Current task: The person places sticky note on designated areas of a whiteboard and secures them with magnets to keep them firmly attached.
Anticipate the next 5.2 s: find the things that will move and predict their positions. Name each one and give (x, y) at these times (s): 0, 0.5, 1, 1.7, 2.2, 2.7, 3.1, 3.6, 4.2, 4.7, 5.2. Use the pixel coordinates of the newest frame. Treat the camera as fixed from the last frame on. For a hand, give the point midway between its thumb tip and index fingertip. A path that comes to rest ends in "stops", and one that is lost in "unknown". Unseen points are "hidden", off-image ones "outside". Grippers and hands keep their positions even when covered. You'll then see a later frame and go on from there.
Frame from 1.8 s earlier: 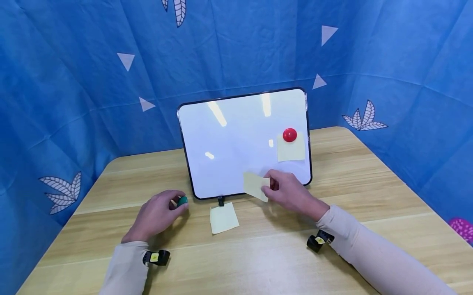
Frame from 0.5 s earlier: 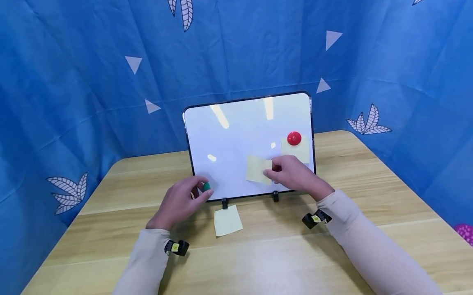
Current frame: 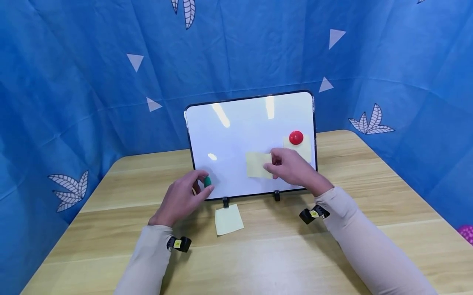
green round magnet: (208, 181) (210, 172) (216, 167) (225, 162) (229, 160) (232, 155) (238, 155) (246, 156) (250, 150) (249, 143) (252, 141)
pale yellow sticky note: (259, 165) (263, 155) (260, 157) (260, 153) stops
left hand: (208, 184) (210, 174) (217, 168) (226, 165) (229, 161) (233, 157) (238, 156) (247, 157) (251, 150) (250, 143) (252, 142)
right hand: (266, 169) (268, 158) (266, 157) (263, 152) stops

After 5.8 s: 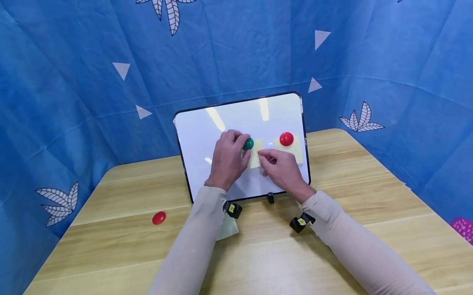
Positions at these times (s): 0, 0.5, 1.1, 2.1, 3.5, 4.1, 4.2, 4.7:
left hand: (247, 143) (248, 142) (248, 141) (246, 163) (230, 186) (222, 193) (222, 194) (212, 199)
right hand: (255, 156) (255, 156) (255, 156) (260, 162) (244, 179) (235, 201) (235, 206) (234, 215)

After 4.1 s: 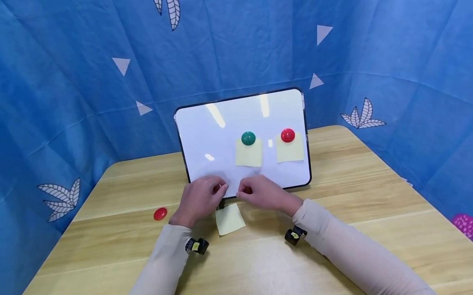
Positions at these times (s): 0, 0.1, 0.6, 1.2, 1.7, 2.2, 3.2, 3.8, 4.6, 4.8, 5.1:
left hand: (223, 190) (223, 190) (213, 196) (200, 197) (187, 198) (178, 199) (161, 200) (157, 204) (159, 213) stops
right hand: (236, 198) (236, 202) (235, 211) (234, 213) (233, 214) (235, 218) (235, 217) (236, 217) stops

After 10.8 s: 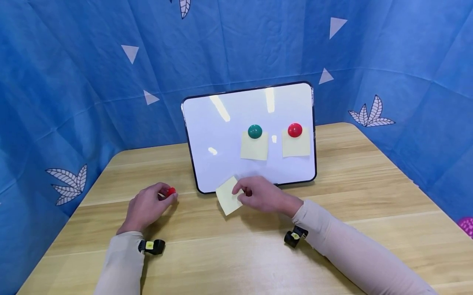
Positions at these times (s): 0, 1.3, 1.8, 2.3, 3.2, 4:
pale yellow sticky note: (230, 195) (230, 186) (226, 178) (226, 165) (222, 157) (222, 152)
red round magnet: (171, 192) (174, 187) (177, 185) (179, 185) (182, 184) (186, 178)
left hand: (169, 194) (172, 189) (175, 188) (178, 187) (182, 187) (185, 181)
right hand: (234, 197) (234, 191) (230, 183) (230, 170) (224, 161) (226, 156)

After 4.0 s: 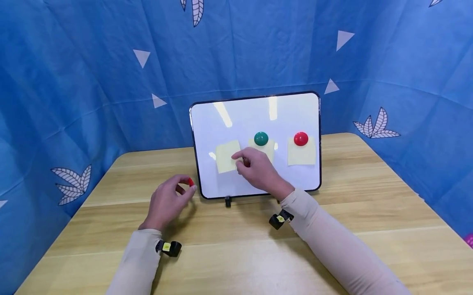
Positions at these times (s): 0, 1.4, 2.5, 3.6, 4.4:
red round magnet: (191, 182) (210, 154) (222, 141) (225, 140) (225, 140)
left hand: (190, 184) (210, 156) (222, 142) (225, 141) (226, 141)

